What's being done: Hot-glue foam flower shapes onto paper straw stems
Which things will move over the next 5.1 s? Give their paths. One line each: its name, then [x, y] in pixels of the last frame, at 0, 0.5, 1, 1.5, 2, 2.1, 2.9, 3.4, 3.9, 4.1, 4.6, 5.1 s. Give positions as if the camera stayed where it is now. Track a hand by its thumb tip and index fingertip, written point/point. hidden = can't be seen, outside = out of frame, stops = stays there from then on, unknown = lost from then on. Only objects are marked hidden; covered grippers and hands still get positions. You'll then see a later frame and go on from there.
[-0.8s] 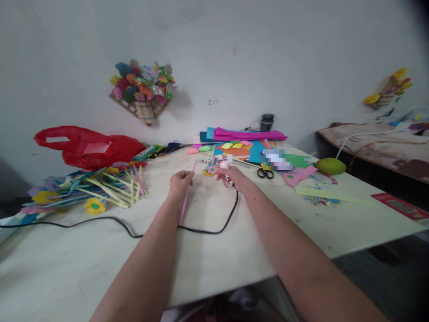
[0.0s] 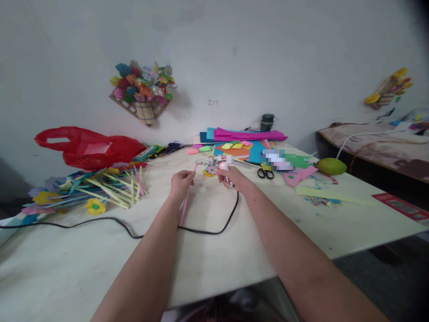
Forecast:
pink paper straw: [187, 194] [187, 194] [188, 194] [188, 194] [188, 194] [188, 194] [186, 194] [177, 192] [182, 195] [184, 194] [188, 194] [188, 194]
white hot glue gun: [220, 166] [220, 166] [220, 166] [220, 166] [221, 165] [221, 165] [219, 166] [200, 179] [190, 185] [192, 186] [196, 186] [196, 186]
left hand: [196, 172]/[195, 177] [196, 172]/[195, 177] [196, 173]/[195, 177] [196, 173]/[195, 176] [197, 173]/[196, 176] [197, 173]/[196, 176] [194, 170]/[194, 173] [180, 162]/[180, 166] [189, 162]/[188, 166] [192, 162]/[191, 166] [197, 165]/[197, 168] [198, 166]/[197, 168]
right hand: [214, 170]/[218, 175] [214, 170]/[220, 177] [215, 169]/[221, 176] [214, 171]/[221, 177] [215, 168]/[221, 175] [215, 168]/[221, 176] [212, 171]/[219, 177] [203, 185]/[202, 176] [193, 188]/[191, 181] [191, 187]/[190, 183] [223, 172]/[221, 172] [222, 173]/[219, 171]

